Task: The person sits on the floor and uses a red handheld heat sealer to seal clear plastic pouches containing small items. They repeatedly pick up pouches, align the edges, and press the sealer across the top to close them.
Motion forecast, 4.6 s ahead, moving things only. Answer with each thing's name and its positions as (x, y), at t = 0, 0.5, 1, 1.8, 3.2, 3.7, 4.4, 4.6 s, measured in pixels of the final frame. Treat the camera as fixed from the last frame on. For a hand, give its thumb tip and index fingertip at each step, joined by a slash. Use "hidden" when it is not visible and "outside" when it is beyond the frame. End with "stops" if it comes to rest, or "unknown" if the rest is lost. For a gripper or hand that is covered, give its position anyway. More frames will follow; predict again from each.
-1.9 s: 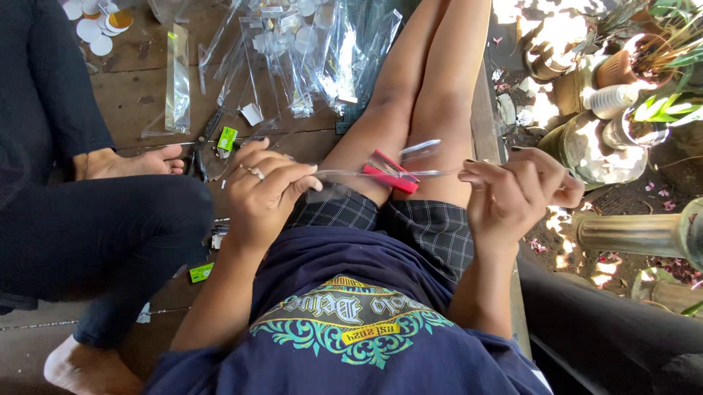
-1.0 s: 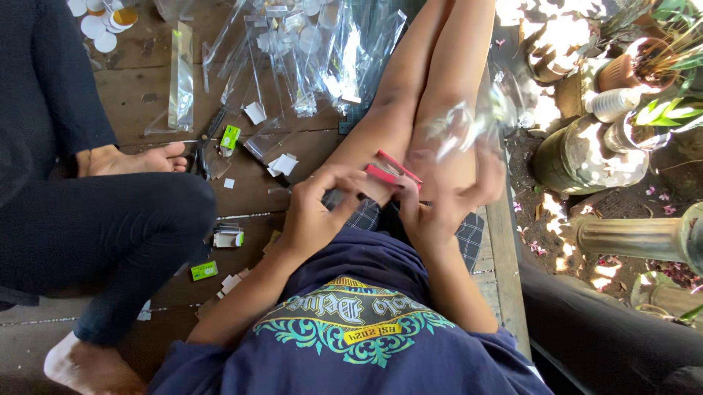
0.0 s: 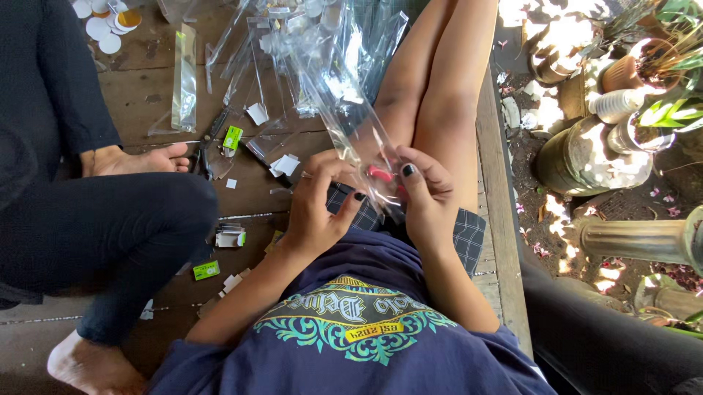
clear plastic sleeve: (349, 129) (349, 124) (288, 135) (297, 152) (335, 147) (356, 140) (341, 142) (342, 132)
small folded card insert: (286, 165) (286, 165) (286, 165) (286, 165) (286, 165) (289, 165) (332, 150) (383, 175)
left hand: (362, 190)/(352, 170) (342, 187)/(288, 130) (353, 179)/(328, 122) (311, 143)/(289, 127) (293, 135)/(319, 130) (298, 183)/(290, 171) (332, 160)/(333, 151) (379, 193)/(373, 188)
right hand: (402, 167)/(399, 147) (397, 171)/(397, 148) (365, 198)/(357, 172) (367, 175)/(367, 168) (373, 189)/(364, 189) (412, 170)/(396, 172) (390, 176)/(385, 171) (407, 172)/(400, 168)

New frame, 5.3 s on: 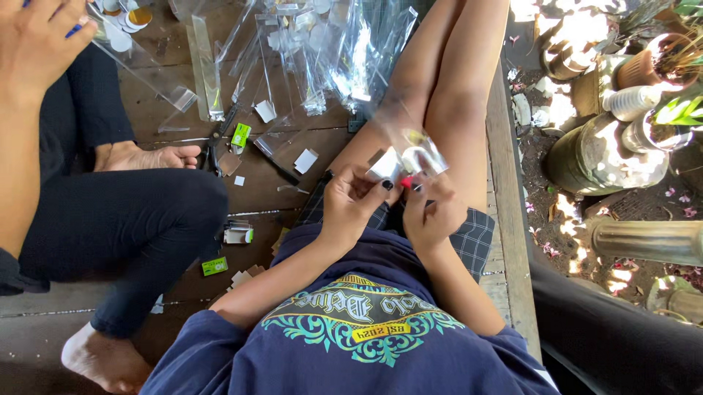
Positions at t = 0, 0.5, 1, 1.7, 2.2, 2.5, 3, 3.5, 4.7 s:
clear plastic sleeve: (409, 137) (396, 104) (382, 90) (355, 99) (354, 103) (350, 105) (337, 103) (314, 105) (303, 120)
small folded card insert: (386, 166) (394, 179) (397, 170) (396, 172) (396, 185) (394, 189) (395, 197) (396, 203) (392, 196)
left hand: (390, 183)/(384, 183) (379, 184)/(391, 175) (395, 177)/(398, 165) (405, 189)/(401, 163) (394, 200)/(392, 187) (395, 203)/(393, 189) (391, 208)/(387, 199) (392, 213)/(391, 203) (395, 206)/(390, 200)
right hand: (422, 182)/(423, 170) (393, 190)/(394, 192) (407, 192)/(450, 174) (411, 181)/(448, 166) (414, 191)/(454, 175) (422, 197)/(461, 179) (422, 211)/(467, 183) (419, 210)/(428, 204) (420, 205)/(426, 198)

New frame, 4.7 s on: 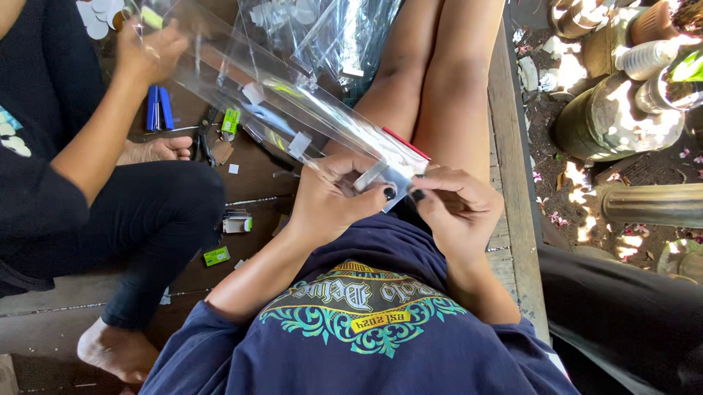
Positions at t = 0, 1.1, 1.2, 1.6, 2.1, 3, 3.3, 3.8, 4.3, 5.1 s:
red stapler: (404, 150) (386, 198) (387, 199) (383, 195) (377, 192) (421, 196) (421, 194) (421, 198) (412, 198) (378, 211)
clear plastic sleeve: (280, 104) (221, 110) (221, 109) (214, 125) (205, 105) (211, 197) (215, 148) (218, 132) (208, 119) (191, 108)
small folded card insert: (382, 181) (344, 172) (346, 174) (347, 180) (344, 179) (358, 196) (359, 193) (363, 192) (359, 192) (337, 182)
left hand: (387, 192)/(381, 185) (356, 173)/(349, 171) (360, 175)/(355, 176) (366, 178)/(352, 184) (357, 172)/(348, 169) (371, 201)/(372, 166) (377, 210)/(375, 173) (384, 201)/(378, 181) (369, 182)/(371, 185) (341, 158)/(340, 143)
right hand: (413, 189)/(419, 182) (375, 223)/(377, 182) (372, 226)/(377, 187) (370, 214)/(377, 184) (367, 209)/(366, 187) (390, 192)/(398, 159) (384, 198)/(399, 154) (389, 191)/(405, 163) (382, 191)/(393, 161) (381, 234)/(360, 186)

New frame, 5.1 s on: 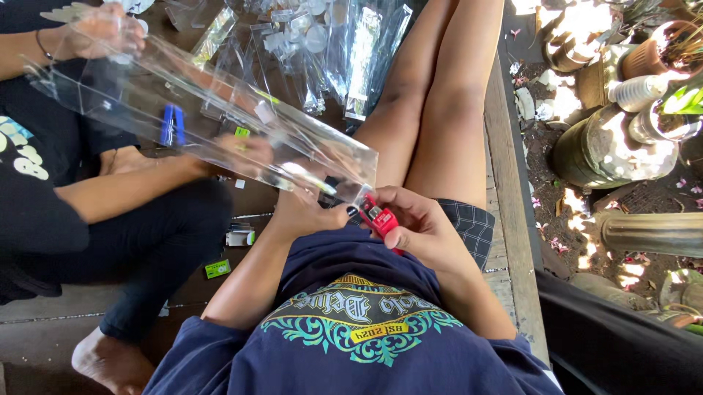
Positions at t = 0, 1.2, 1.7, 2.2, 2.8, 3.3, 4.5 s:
red stapler: (380, 219) (371, 217) (369, 221) (370, 226) (365, 217) (359, 210) (387, 213)
clear plastic sleeve: (214, 121) (199, 157) (193, 158) (200, 148) (199, 140) (245, 120) (296, 111)
small folded card insert: (343, 192) (334, 206) (334, 206) (336, 211) (332, 205) (332, 196) (352, 198)
left hand: (347, 170)/(347, 157) (372, 209)/(356, 175) (376, 213)/(363, 177) (370, 216)/(363, 179) (363, 224)/(362, 185) (349, 219)/(360, 183) (364, 214)/(369, 165)
right hand: (383, 241)/(364, 198) (369, 236)/(354, 211) (369, 240)/(355, 205) (369, 248)/(357, 215) (364, 231)/(352, 209) (359, 217)/(350, 208) (368, 202)/(367, 193)

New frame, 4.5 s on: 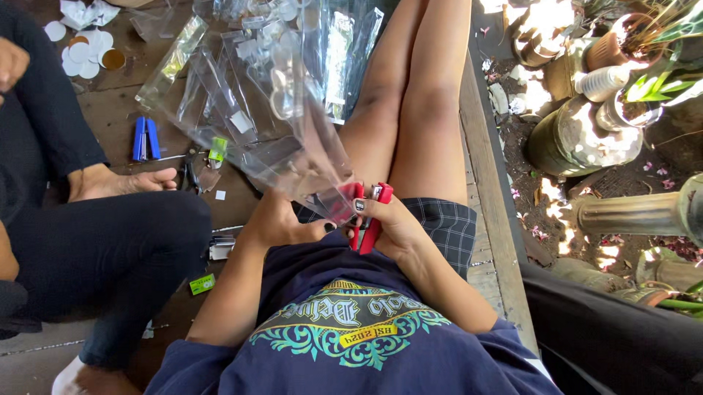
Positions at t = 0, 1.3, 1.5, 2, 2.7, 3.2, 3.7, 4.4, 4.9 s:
red stapler: (369, 217) (382, 201) (385, 198) (394, 195) (394, 197) (396, 205) (408, 198) (402, 204) (396, 203)
clear plastic sleeve: (269, 121) (224, 174) (227, 162) (242, 128) (248, 123) (251, 118) (313, 112) (329, 93) (326, 88)
small folded card insert: (333, 204) (345, 194) (344, 196) (338, 197) (346, 201) (345, 197) (365, 185) (361, 182) (358, 181)
left hand: (345, 220)/(348, 170) (361, 210)/(346, 161) (353, 213)/(352, 172) (349, 218)/(348, 176) (356, 228)/(354, 175) (358, 223)/(356, 170) (374, 207)/(368, 177) (364, 197)/(336, 164) (362, 193)/(333, 161)
right hand: (349, 208)/(348, 198) (353, 202)/(363, 169) (357, 196)/(365, 171) (357, 199)/(374, 170) (367, 192)/(376, 170) (367, 195)/(383, 188) (386, 181)/(404, 185) (382, 184)/(398, 188) (376, 184)/(391, 185)

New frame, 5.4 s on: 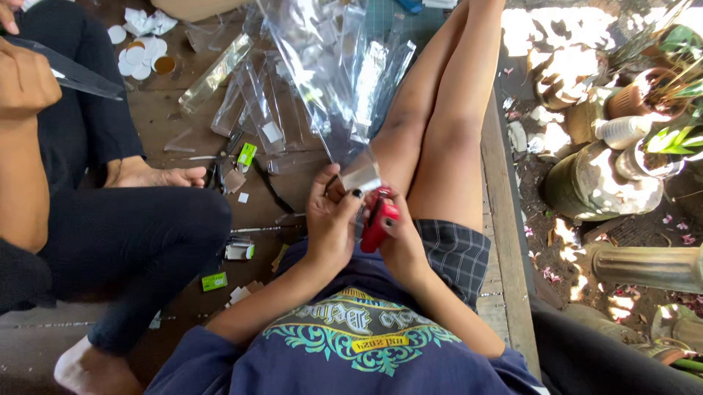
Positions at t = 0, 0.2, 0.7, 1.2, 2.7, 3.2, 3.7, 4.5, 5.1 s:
red stapler: (378, 219) (377, 213) (379, 200) (384, 202) (398, 210) (362, 236) (329, 223) (365, 242) (362, 234)
clear plastic sleeve: (324, 82) (331, 94) (357, 110) (364, 105) (397, 161) stops
small folded card insert: (360, 176) (358, 175) (369, 186) (378, 186) hidden hidden hidden hidden hidden
left hand: (359, 194)/(336, 170) (360, 193)/(336, 168) (372, 207)/(351, 176) (370, 202)/(360, 170) (366, 209)/(377, 176) (349, 216)/(370, 189) (279, 164)/(302, 165) (251, 173)/(249, 166) (242, 172)/(240, 170)
right hand: (376, 217)/(381, 185) (370, 218)/(379, 171) (381, 223)/(378, 195) (384, 222)/(381, 198) (400, 207)/(403, 194) (346, 246)/(363, 223) (350, 267)/(368, 250) (349, 255)/(357, 231) (347, 243)/(352, 227)

